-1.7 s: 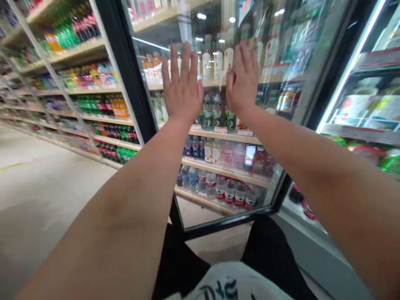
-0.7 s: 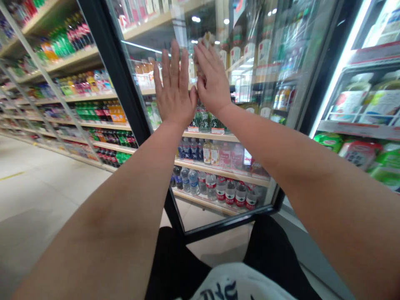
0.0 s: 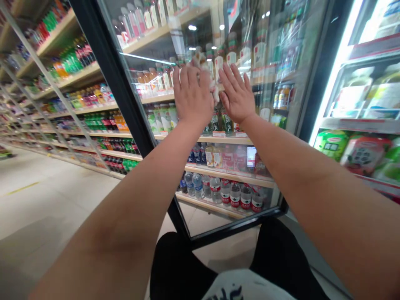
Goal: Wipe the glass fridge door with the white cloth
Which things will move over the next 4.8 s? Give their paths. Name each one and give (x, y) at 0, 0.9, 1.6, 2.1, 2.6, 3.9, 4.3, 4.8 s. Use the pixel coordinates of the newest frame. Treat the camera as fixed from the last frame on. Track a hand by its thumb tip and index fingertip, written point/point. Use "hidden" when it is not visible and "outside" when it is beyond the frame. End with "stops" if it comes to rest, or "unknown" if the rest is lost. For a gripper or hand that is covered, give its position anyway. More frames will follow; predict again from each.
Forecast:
white cloth: (202, 72) (194, 72) (197, 100) (188, 86) (177, 69) (161, 67) (162, 68) (184, 100)
left hand: (211, 90)/(212, 69) (204, 87)/(208, 66) (204, 108)/(215, 97) (203, 94)/(211, 92) (199, 85)/(203, 77) (186, 77)/(191, 66) (188, 81)/(191, 68) (199, 100)/(208, 99)

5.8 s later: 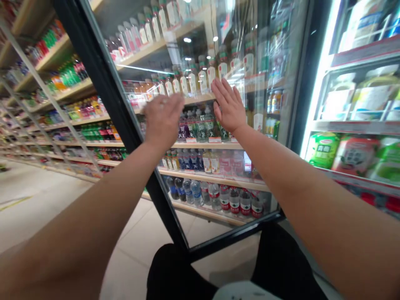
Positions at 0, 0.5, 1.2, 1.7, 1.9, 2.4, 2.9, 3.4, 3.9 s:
white cloth: (160, 105) (170, 87) (186, 58) (194, 64) (194, 46) (199, 54) (199, 46) (202, 38) (206, 56)
right hand: (214, 105)/(209, 86) (215, 104)/(209, 86) (196, 94)/(184, 70) (195, 79)/(185, 69) (203, 60)/(190, 40) (204, 60)/(196, 45) (201, 54)/(187, 31) (206, 48)/(196, 19) (206, 60)/(193, 35)

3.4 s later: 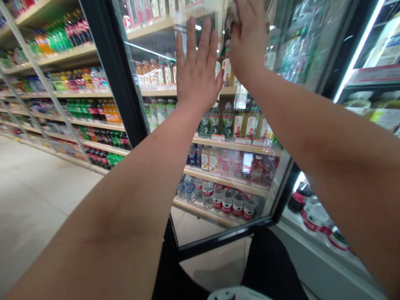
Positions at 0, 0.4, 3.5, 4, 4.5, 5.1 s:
white cloth: (236, 18) (236, 42) hidden hidden hidden (236, 43)
left hand: (223, 72)/(224, 29) (222, 72)/(216, 30) (221, 71)/(215, 41) (219, 74)/(213, 42) (218, 79)/(215, 32) (217, 77)/(217, 33)
right hand: (238, 32)/outside (235, 46)/(227, 12) unknown

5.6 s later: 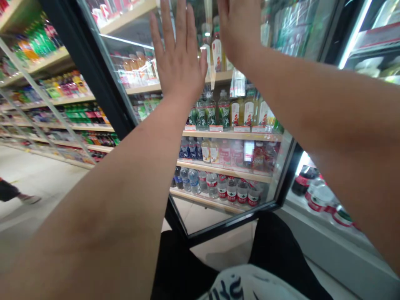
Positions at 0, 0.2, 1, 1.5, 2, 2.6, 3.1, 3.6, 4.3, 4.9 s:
white cloth: (229, 20) (232, 22) outside (236, 29) (229, 56) (226, 46) (242, 60) (278, 52) (262, 71) (245, 75)
left hand: (201, 58)/(191, 5) (199, 58)/(192, 5) (209, 55)/(195, 9) (208, 62)/(194, 14) (214, 75)/(201, 25) (205, 77)/(200, 31) (210, 84)/(200, 32) (209, 101)/(201, 30) (204, 93)/(197, 37) (202, 83)/(197, 38)
right hand: (221, 17)/outside (230, 28)/outside (245, 21)/outside (228, 37)/(216, 6) (229, 62)/(214, 45) (224, 61)/(212, 37) (243, 69)/(232, 49) (266, 64)/(265, 42) (264, 78)/(258, 60) (244, 86)/(233, 67)

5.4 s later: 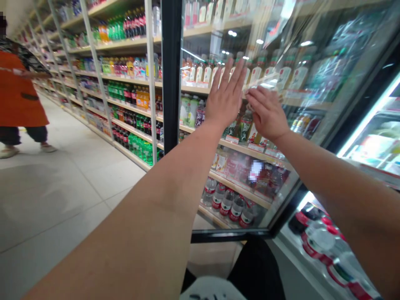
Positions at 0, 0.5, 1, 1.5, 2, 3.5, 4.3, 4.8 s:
white cloth: (261, 97) (281, 77) (254, 90) (254, 71) (253, 81) (253, 103) (252, 121) (265, 87)
left hand: (241, 93)/(249, 67) (230, 98)/(244, 72) (229, 125)/(229, 78) (230, 115)/(227, 76) (225, 119)/(227, 77) (225, 105)/(223, 79) (223, 104)/(225, 78) (230, 112)/(226, 79)
right hand: (256, 105)/(246, 90) (268, 88)/(266, 66) (242, 95)/(234, 76) (244, 83)/(240, 64) (239, 85)/(233, 68) (246, 111)/(234, 94) (244, 128)/(229, 117) (257, 105)/(250, 85)

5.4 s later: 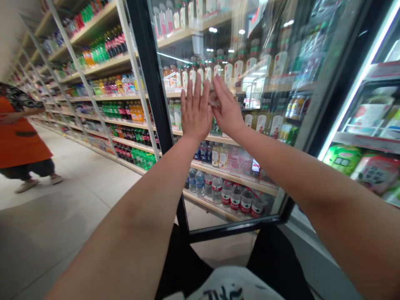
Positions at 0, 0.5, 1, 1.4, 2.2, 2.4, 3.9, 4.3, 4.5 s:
white cloth: (214, 97) (223, 97) (216, 85) (230, 89) (232, 112) (217, 80) (212, 97) (212, 97) (223, 111)
left hand: (208, 106)/(209, 85) (220, 105)/(224, 92) (221, 103)/(233, 90) (233, 96)/(246, 87) (238, 115)/(247, 110) (229, 97)/(242, 85) (213, 109)/(230, 99) (213, 109)/(230, 98) (220, 119)/(236, 112)
right hand: (214, 103)/(207, 79) (246, 108)/(250, 87) (248, 109)/(252, 92) stops

